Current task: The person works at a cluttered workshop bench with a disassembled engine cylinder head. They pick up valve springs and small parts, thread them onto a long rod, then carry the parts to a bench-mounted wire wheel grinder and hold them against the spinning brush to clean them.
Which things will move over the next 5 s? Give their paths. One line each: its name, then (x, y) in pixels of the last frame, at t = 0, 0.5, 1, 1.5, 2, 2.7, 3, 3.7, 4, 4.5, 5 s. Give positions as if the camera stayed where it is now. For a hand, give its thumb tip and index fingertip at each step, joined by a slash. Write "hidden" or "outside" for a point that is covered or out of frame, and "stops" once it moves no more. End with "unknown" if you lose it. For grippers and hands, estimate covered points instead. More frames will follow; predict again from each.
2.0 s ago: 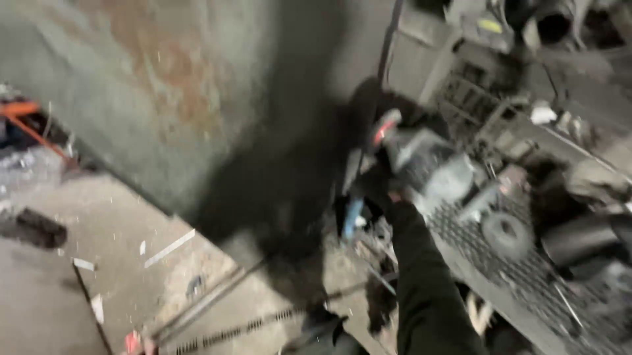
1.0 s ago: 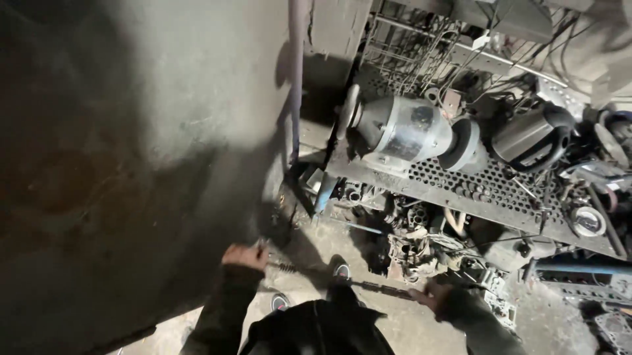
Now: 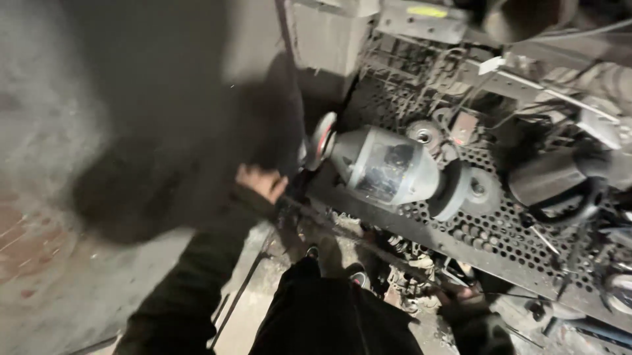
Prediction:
long metal rod threaded with valve springs: (361, 244) (343, 222) (352, 214) (353, 212) (353, 211) (353, 213) (354, 214) (355, 214) (350, 214) (351, 211) (346, 209)
left hand: (285, 182)/(275, 182) (274, 148)/(265, 154) (278, 138)/(270, 142) (280, 138)/(272, 145) (281, 138)/(273, 143) (281, 146)/(272, 147) (281, 147)/(272, 148) (283, 144)/(274, 145) (281, 142)/(272, 143) (277, 136)/(269, 142) (275, 134)/(267, 139)
right hand: (433, 293)/(440, 286) (399, 275)/(400, 271) (405, 261)/(403, 262) (413, 256)/(411, 252) (412, 259)/(410, 252) (415, 260)/(413, 253) (416, 262)/(415, 255) (415, 261)/(415, 256) (412, 264)/(413, 259) (410, 259)/(412, 255) (406, 259)/(412, 256)

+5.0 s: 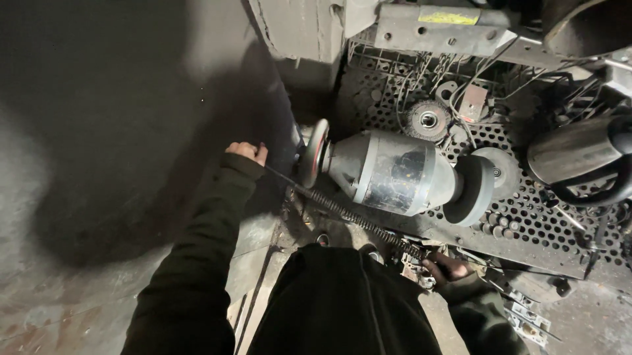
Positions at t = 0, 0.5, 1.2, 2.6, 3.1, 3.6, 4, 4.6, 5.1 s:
long metal rod threaded with valve springs: (355, 219) (354, 219) (356, 219) (346, 212) (347, 212) (343, 211) (342, 211) (351, 215) (359, 220)
left hand: (264, 146)/(257, 152) (266, 147)/(258, 158) (270, 152)/(266, 152) (265, 149)/(257, 157) (267, 150)/(259, 157) (266, 149)/(257, 154) (264, 148)/(256, 155) (277, 158)/(269, 161) (285, 161)/(278, 164)
right hand: (426, 264)/(432, 258) (423, 262)/(432, 255) (420, 261)/(432, 260) (422, 257)/(430, 250) (422, 256)/(428, 250) (414, 259)/(431, 256) (408, 251)/(427, 257) (421, 260)/(441, 264) (431, 265)/(447, 267)

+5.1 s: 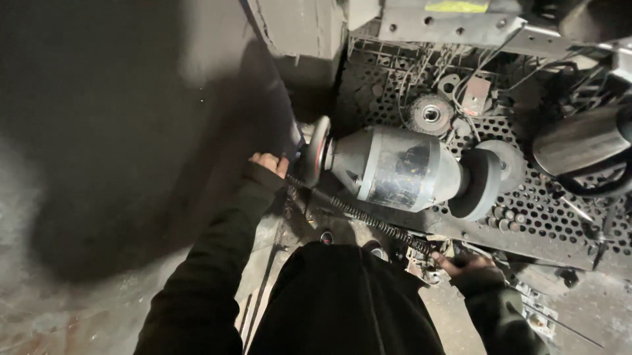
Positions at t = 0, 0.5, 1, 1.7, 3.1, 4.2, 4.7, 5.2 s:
long metal rod threaded with valve springs: (361, 216) (345, 210) (331, 203) (327, 201) (334, 204) (319, 198) (318, 204) (326, 200)
left hand: (285, 159)/(278, 161) (265, 158)/(267, 149) (258, 140)/(251, 153) (260, 141)/(254, 155) (258, 159)/(266, 145) (251, 132)/(246, 143) (253, 142)/(253, 135) (249, 148)/(247, 146)
right hand: (435, 260)/(452, 262) (420, 253)/(437, 260) (405, 246)/(417, 252) (397, 241)/(410, 249) (400, 244)/(418, 251) (381, 242)/(378, 244) (383, 237)/(383, 237) (391, 239)/(387, 233)

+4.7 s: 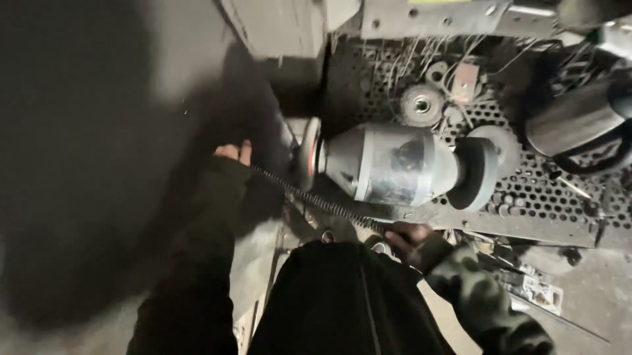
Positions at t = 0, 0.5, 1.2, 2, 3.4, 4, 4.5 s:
long metal rod threaded with valve springs: (318, 201) (325, 196) (316, 190) (314, 195) (314, 194) (316, 193) (307, 192)
left hand: (243, 145)/(242, 138) (240, 152)/(238, 150) (242, 152)/(246, 140) (242, 143)/(235, 151) (242, 139)/(233, 151) (233, 139)/(229, 144) (235, 134)/(231, 135)

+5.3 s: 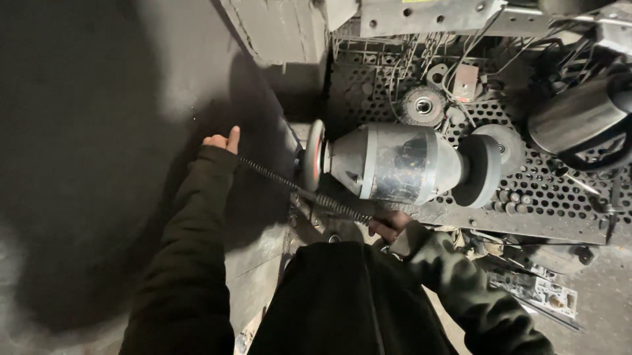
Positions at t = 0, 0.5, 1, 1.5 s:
long metal rod threaded with valve springs: (304, 192) (302, 192) (320, 200) (297, 187)
left hand: (236, 131)/(227, 149) (234, 132)/(226, 151) (252, 143)/(244, 150) (237, 126)/(231, 146)
right hand: (371, 225)/(367, 226) (367, 225)/(366, 222) (387, 236)/(388, 237) (354, 214)/(352, 208)

